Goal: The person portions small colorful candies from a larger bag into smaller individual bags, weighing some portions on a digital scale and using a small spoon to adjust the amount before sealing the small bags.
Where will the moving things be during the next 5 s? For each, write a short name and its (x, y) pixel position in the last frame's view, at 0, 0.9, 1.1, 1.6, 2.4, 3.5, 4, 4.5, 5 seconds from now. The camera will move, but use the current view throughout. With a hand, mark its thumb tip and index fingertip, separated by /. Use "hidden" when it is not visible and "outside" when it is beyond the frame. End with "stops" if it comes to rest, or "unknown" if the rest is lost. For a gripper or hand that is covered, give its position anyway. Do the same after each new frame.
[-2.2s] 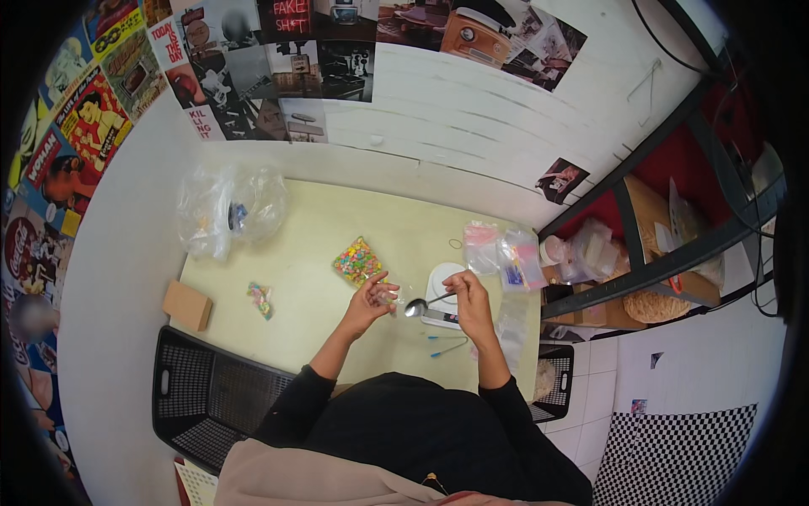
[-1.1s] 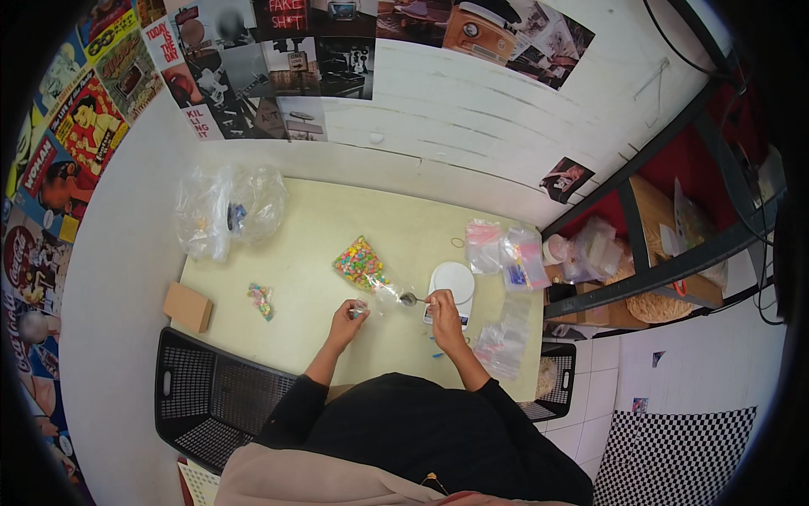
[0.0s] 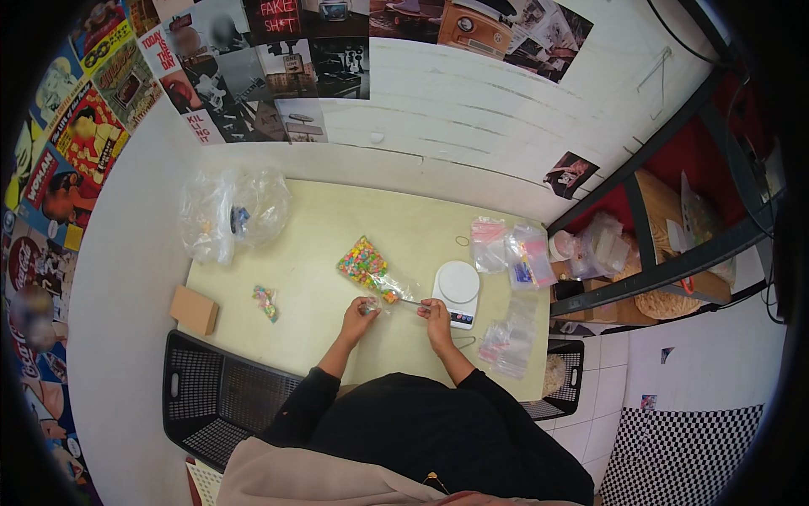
small metal spoon: (407, 301) (416, 297) (409, 295) (444, 276) hidden hidden hidden hidden hidden
small clear zip bag: (369, 307) (393, 305) (395, 303) (396, 299) (409, 315) (414, 314) (396, 314) (351, 316) (297, 302)
left hand: (380, 310)/(373, 302) (404, 306)/(400, 291) (407, 302)/(402, 289) (400, 298)/(410, 283) (412, 302)/(422, 308) (416, 319)/(417, 298) (400, 306)/(397, 303) (342, 303)/(342, 305) (283, 303)/(279, 301)
right hand: (435, 299)/(423, 302) (428, 293)/(428, 291) (419, 299)/(419, 294) (475, 265)/(470, 270) (421, 311)/(425, 305) (432, 311)/(432, 308) (436, 311)/(439, 305) (506, 335)/(511, 331) (499, 342)/(503, 340)

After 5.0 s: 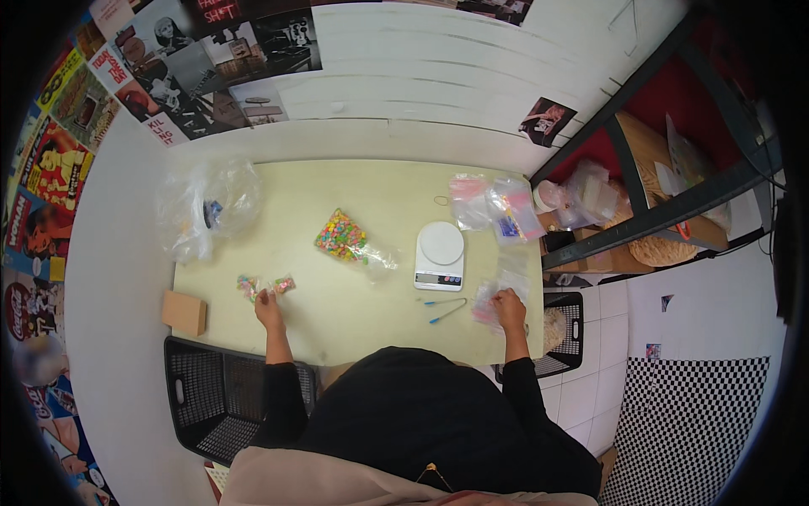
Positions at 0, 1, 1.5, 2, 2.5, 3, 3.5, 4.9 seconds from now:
small metal spoon: hidden hidden hidden (444, 329) (463, 307) (409, 286) (411, 273) (384, 276)
small clear zip bag: (493, 300) (415, 290) (417, 293) (410, 293) (391, 290) (391, 291) (358, 283) (360, 276)
left hand: (270, 289)/(266, 288) (414, 287)/(413, 288) (415, 291)/(408, 295) (418, 304)/(413, 279) (400, 297)/(393, 283) (395, 299)/(391, 281) (369, 286)/(357, 273) (370, 281)/(363, 270)
right hand: (492, 302)/(496, 300) (418, 293)/(425, 286) (422, 288)/(426, 286) (419, 290)/(422, 286) (422, 300)/(424, 296) (407, 291)/(407, 284) (422, 261)/(418, 259) (397, 281)/(391, 277)

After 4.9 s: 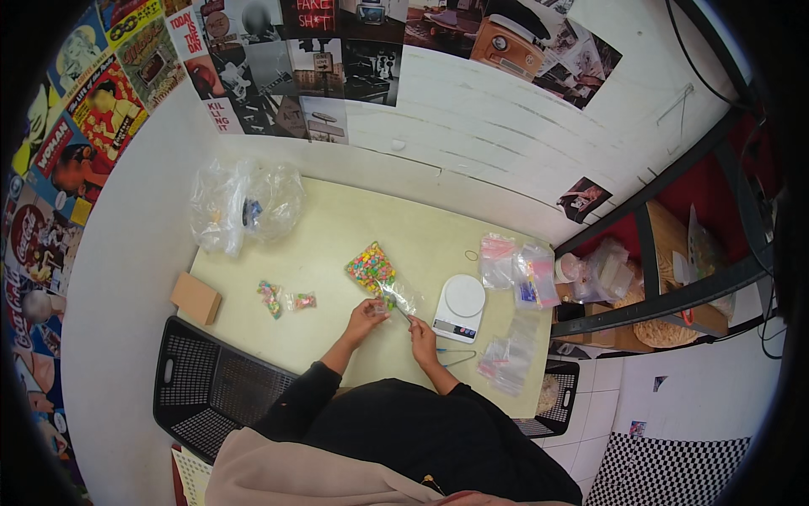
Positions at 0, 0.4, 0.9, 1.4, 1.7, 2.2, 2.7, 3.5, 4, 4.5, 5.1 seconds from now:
small metal spoon: (402, 314) (412, 312) (437, 313) (418, 304) (402, 306) (433, 309) (397, 299) (398, 294) (396, 304) (424, 309) (420, 291)
small clear zip bag: (379, 309) (375, 318) (387, 320) (398, 308) (396, 301) (365, 305) (371, 303) (365, 299) (368, 302) (371, 312) (393, 299)
left hand: (389, 316)/(384, 304) (385, 324)/(379, 312) (397, 327)/(391, 310) (408, 314)/(404, 297) (407, 308)/(402, 289) (372, 309)/(367, 292) (376, 307)/(370, 291) (370, 302)/(363, 282) (372, 306)/(366, 287) (379, 316)/(374, 296) (394, 308)/(399, 284)
right hand: (414, 322)/(408, 316) (430, 319)/(423, 315) (469, 304)/(458, 311) (424, 291)/(427, 292) (408, 312)/(409, 308) (449, 306)/(445, 307) (410, 320)/(406, 309) (414, 311)/(410, 301) (417, 311)/(406, 308) (454, 306)/(441, 308) (445, 272)/(436, 282)

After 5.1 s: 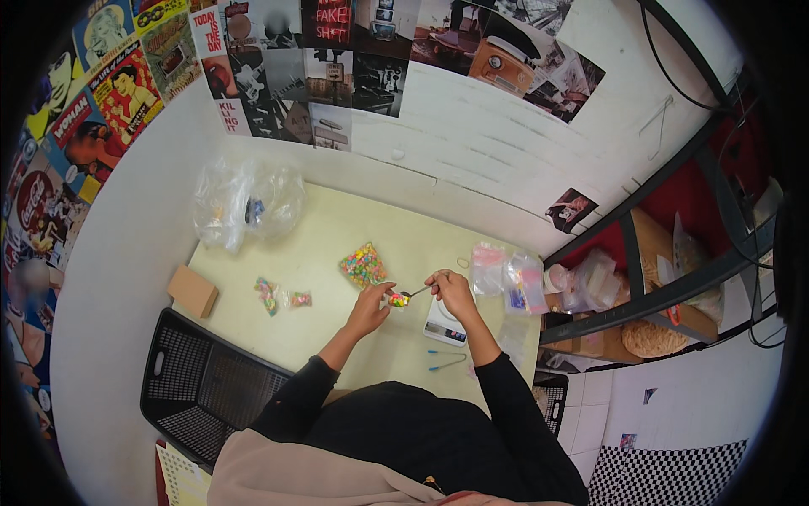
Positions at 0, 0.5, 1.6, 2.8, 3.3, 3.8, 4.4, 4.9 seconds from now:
small metal spoon: (413, 292) (393, 285) hidden hidden hidden hidden hidden (461, 374)
small clear zip bag: (387, 300) (387, 293) (407, 309) (396, 327) (375, 323) (283, 302) (289, 304) (294, 307)
small clear zip bag: hidden hidden hidden hidden hidden (489, 364) (497, 353) (437, 332)
left hand: (387, 308)/(393, 285) (391, 302)/(391, 279) (415, 318)/(415, 289) (392, 318)/(394, 316) (360, 312)/(363, 308) (275, 299)/(274, 298) (315, 292)/(314, 288) (435, 336)/(435, 333)
right hand: (438, 273)/(429, 284) (395, 279)/(398, 280) (417, 303)/(422, 307) (434, 324)/(430, 327) (496, 341)/(493, 341) (485, 370)/(493, 362) (499, 352)/(501, 352) (442, 331)/(442, 331)

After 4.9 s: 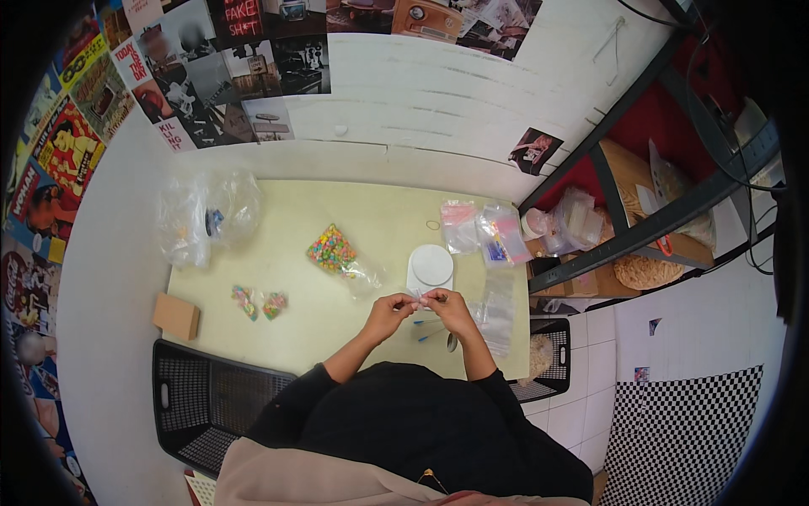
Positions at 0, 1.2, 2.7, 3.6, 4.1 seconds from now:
small metal spoon: (451, 340) hidden hidden (364, 280) (362, 283)
small clear zip bag: (418, 302) (404, 313) (389, 314) (335, 286) (341, 290)
left hand: (417, 306)/(416, 303) (404, 310)/(394, 312) (400, 320)/(396, 309) (343, 283)/(342, 280) (346, 284)/(345, 281)
right hand: (423, 300)/(423, 300) (414, 309)/(418, 308) (396, 307)/(398, 307) (375, 300)/(371, 293) (379, 291)/(372, 291)

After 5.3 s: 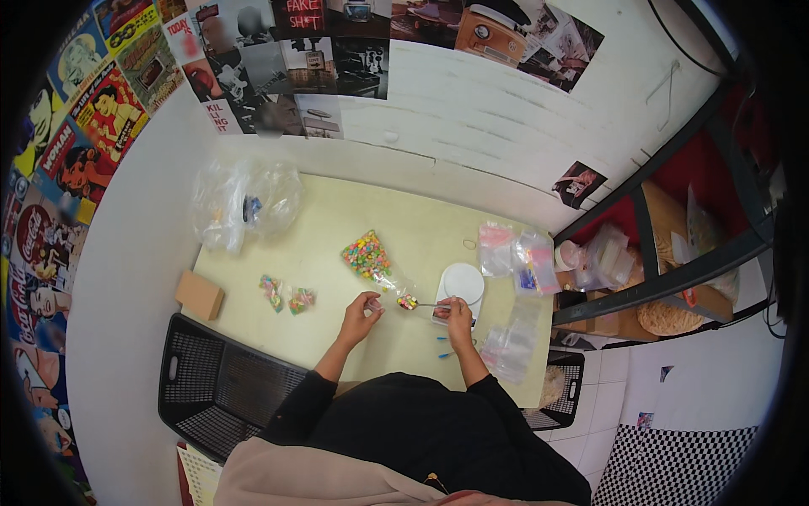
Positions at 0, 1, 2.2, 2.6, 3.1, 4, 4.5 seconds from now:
small metal spoon: (423, 305) (395, 272) (395, 287) stops
small clear zip bag: (373, 306) (392, 276) (367, 289) stops
left hand: (382, 310)/(379, 297) (400, 281)/(396, 264) (373, 293)/(367, 280) stops
right hand: (454, 296)/(443, 301) (399, 270)/(403, 268) (404, 304)/(401, 297) (407, 304)/(403, 302) (409, 302)/(403, 301) (419, 300)/(409, 301) (408, 301)/(401, 301)

